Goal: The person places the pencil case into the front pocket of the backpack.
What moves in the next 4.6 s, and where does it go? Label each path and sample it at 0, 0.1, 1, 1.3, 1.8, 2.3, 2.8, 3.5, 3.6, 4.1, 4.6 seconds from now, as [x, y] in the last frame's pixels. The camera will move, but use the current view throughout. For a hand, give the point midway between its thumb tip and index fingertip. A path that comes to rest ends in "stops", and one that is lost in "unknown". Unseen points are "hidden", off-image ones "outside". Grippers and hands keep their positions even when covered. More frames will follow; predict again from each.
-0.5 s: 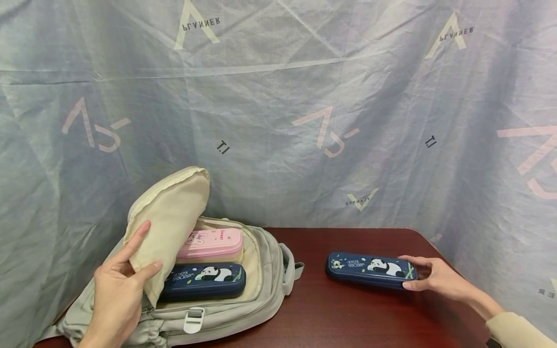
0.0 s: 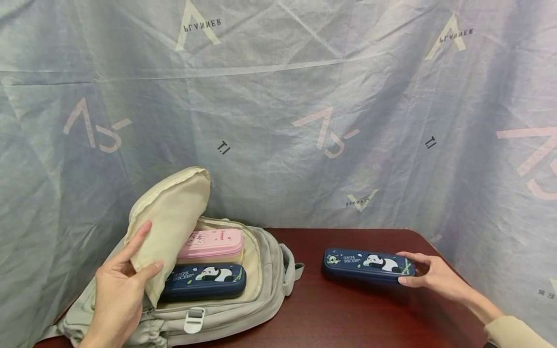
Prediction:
navy panda pencil case: [369, 266] [367, 265] [349, 257] [337, 256] [318, 257] [298, 257] [281, 259] [257, 262] [254, 262] [240, 265] [228, 264]
right hand: [399, 266] [398, 264] [381, 257] [370, 256] [352, 255] [332, 255] [315, 256] [290, 259] [287, 260] [274, 261] [261, 261]

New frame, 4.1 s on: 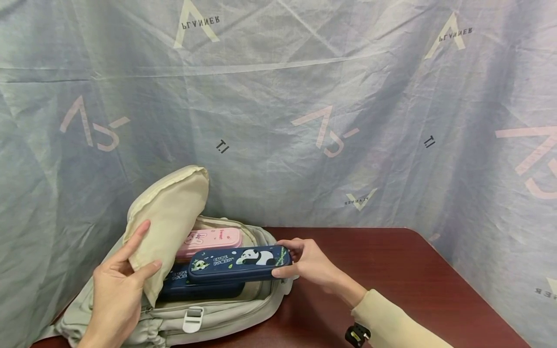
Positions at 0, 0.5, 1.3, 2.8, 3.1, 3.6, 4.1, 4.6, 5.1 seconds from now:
navy panda pencil case: [239, 264] [227, 264] [210, 266] [194, 263] [192, 262] [194, 268] [193, 273] [194, 272] [211, 276]
left hand: [156, 241] [156, 241] [156, 241] [156, 238] [156, 238] [157, 241] [158, 243] [158, 243] [167, 246]
right hand: [273, 260] [260, 260] [240, 260] [230, 260] [228, 259] [226, 261] [220, 264] [221, 264] [241, 271]

